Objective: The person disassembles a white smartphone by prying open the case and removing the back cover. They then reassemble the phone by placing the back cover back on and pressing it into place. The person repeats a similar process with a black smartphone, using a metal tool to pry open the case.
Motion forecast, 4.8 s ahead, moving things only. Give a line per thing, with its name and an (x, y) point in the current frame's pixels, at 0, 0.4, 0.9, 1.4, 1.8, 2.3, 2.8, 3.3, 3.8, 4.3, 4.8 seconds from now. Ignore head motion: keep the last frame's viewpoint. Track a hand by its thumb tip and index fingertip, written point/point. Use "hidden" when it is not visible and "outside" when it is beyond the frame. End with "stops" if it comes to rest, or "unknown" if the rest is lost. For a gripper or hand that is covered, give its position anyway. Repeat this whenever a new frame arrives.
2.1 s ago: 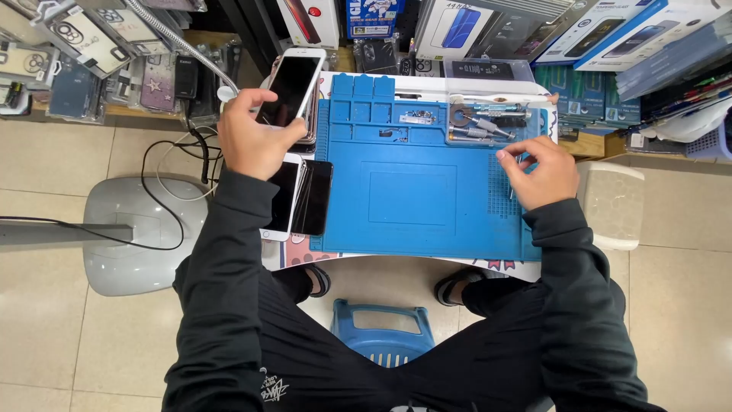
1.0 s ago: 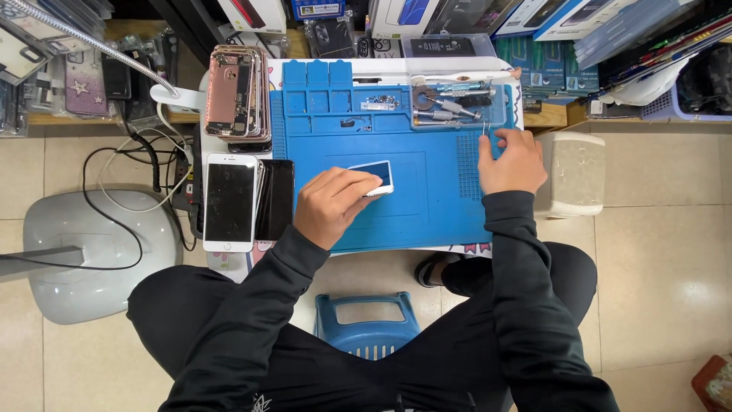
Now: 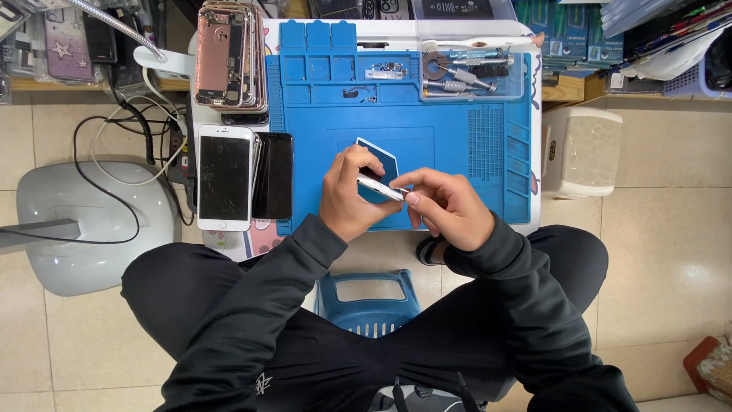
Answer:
metal tweezers: (416, 199) (414, 207) (416, 205) (416, 207) (421, 211) (414, 212) (418, 214) (411, 211) (408, 211) (414, 213) (416, 212)
left hand: (410, 193)/(378, 175) (407, 197)/(380, 176) (413, 201)/(383, 177) (413, 202)/(384, 176) (416, 198)/(394, 179) (412, 194)/(397, 177) (414, 201)/(398, 181) (415, 199)/(391, 176) stops
right hand: (411, 196)/(392, 187) (404, 204)/(386, 185) (405, 202)/(390, 186) (405, 204)/(390, 184) stops

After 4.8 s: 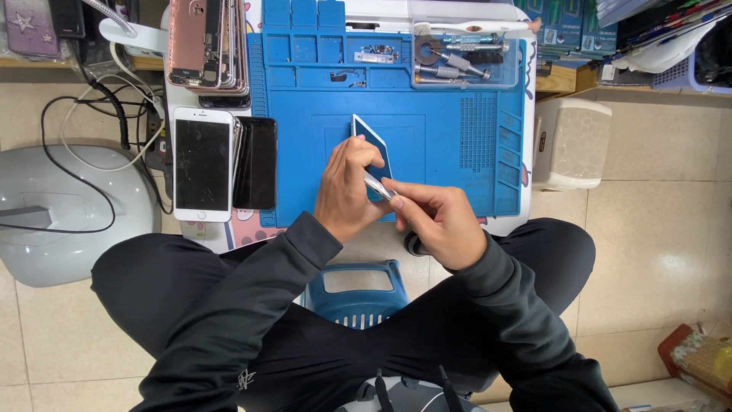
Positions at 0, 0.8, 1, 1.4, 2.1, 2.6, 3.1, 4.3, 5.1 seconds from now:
left hand: (401, 192)/(380, 166) (399, 183)/(373, 162) (400, 182)/(374, 162) (399, 187)/(375, 158) (383, 181)/(361, 155) (385, 181)/(362, 156) (385, 183)/(363, 157) (391, 181)/(365, 157) (385, 184)/(366, 159)

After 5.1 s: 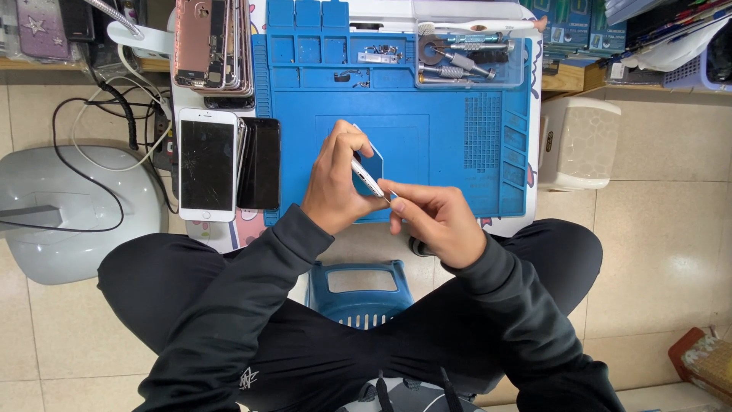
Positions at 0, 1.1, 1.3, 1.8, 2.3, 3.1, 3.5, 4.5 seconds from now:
white smartphone: (367, 167) (367, 166) (366, 165) (379, 177) (380, 177) (380, 177) (382, 176) (381, 170)
left hand: (387, 184)/(367, 159) (392, 183)/(369, 156) (388, 185)/(367, 154) (411, 214)/(401, 171) (408, 210)/(399, 181) (407, 209)/(397, 182) (409, 210)/(399, 187) (410, 203)/(407, 174)
right hand: (396, 203)/(379, 182) (395, 195)/(378, 181) (393, 200)/(377, 181) (398, 197)/(394, 203) (399, 197)/(396, 205) (398, 199)/(395, 204) (402, 201)/(400, 208) (397, 205)/(401, 209)

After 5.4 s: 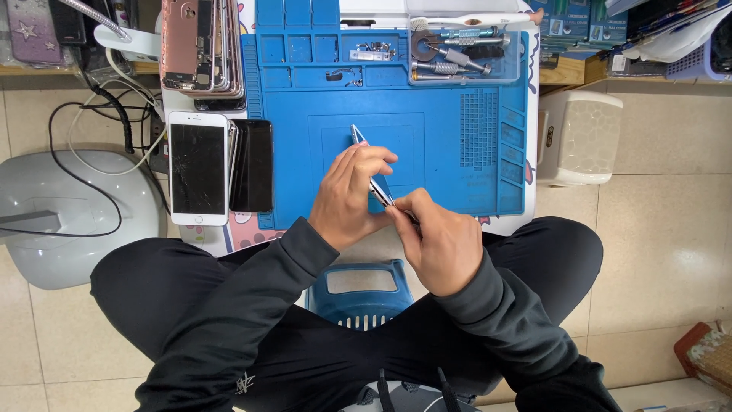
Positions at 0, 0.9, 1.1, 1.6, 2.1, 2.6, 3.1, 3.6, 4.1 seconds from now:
white smartphone: (374, 175) (370, 171) (369, 171) (359, 164) (359, 165) (357, 162) (353, 160) stops
metal tweezers: (407, 215) (411, 211) (407, 214) (404, 204) (403, 198) (399, 194) (393, 194) (391, 191) (408, 194)
left hand: (405, 204)/(390, 176) (399, 188)/(376, 158) (398, 187)/(376, 157) (387, 179)/(356, 141) (383, 185)/(357, 142) (383, 183)/(356, 135) (379, 180)/(351, 133) stops
right hand: (392, 211)/(400, 213) (398, 204)/(401, 207) (398, 211)/(400, 209) (397, 199)/(383, 182) (392, 191)/(377, 179) (389, 187)/(377, 175) (383, 185)/(374, 176) (378, 186)/(383, 185) (391, 184)/(394, 187)

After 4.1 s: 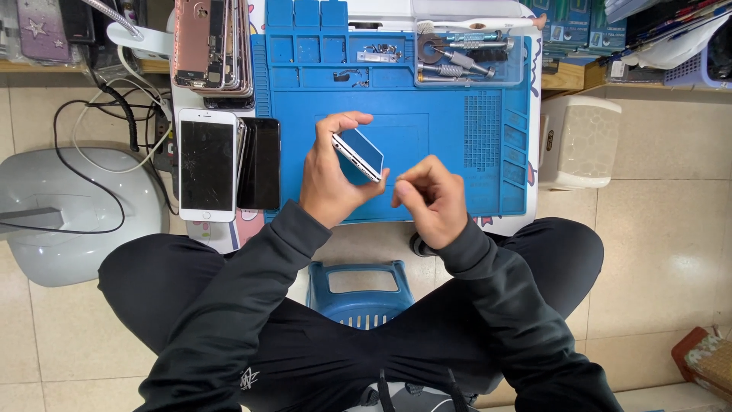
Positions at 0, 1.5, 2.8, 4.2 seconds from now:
metal tweezers: (414, 191) (412, 194) (405, 207) (402, 193)
left hand: (386, 173)/(356, 129) (395, 192)/(358, 152) (382, 177)/(361, 152) (377, 177)/(354, 153)
right hand: (397, 181)/(400, 185) (405, 187)/(403, 190) (395, 188)/(388, 195) (391, 182)/(385, 185)

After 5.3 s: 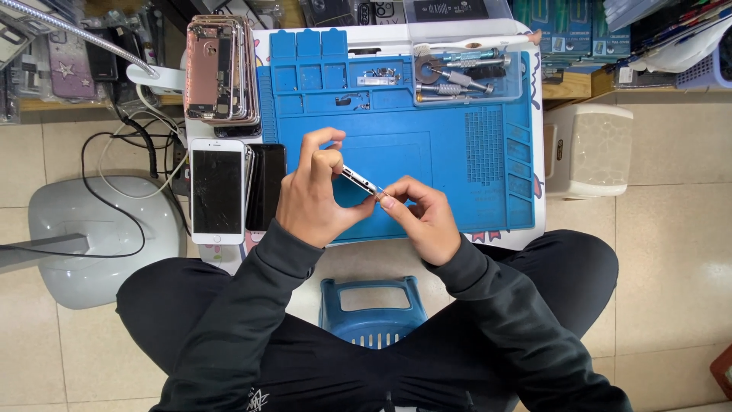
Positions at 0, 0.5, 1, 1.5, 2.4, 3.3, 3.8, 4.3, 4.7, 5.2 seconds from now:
white smartphone: (355, 177) (356, 174) (351, 169) (349, 169) (351, 180) (329, 161) (331, 167) (318, 154) (325, 162) (342, 159)
metal tweezers: (395, 203) (393, 200) (391, 199) (387, 199) (384, 210) (369, 187) (375, 199) (367, 182) (376, 197) (417, 176)
left hand: (374, 197)/(340, 173) (382, 200)/(343, 169) (377, 183)/(344, 174) (372, 179)/(342, 171) (371, 187)/(343, 182) (351, 161)/(314, 164) (352, 167)/(316, 170) (337, 151)/(300, 156) (347, 161)/(309, 165) (367, 181)/(340, 169)
right hand: (382, 195)/(378, 201) (383, 193)/(379, 200) (380, 192)/(374, 199) (380, 190)/(373, 195) (374, 195)/(375, 208) (372, 188)/(371, 193) (370, 186)/(371, 201) (372, 184)/(373, 192) (373, 188)/(375, 201) (409, 166)/(407, 178)

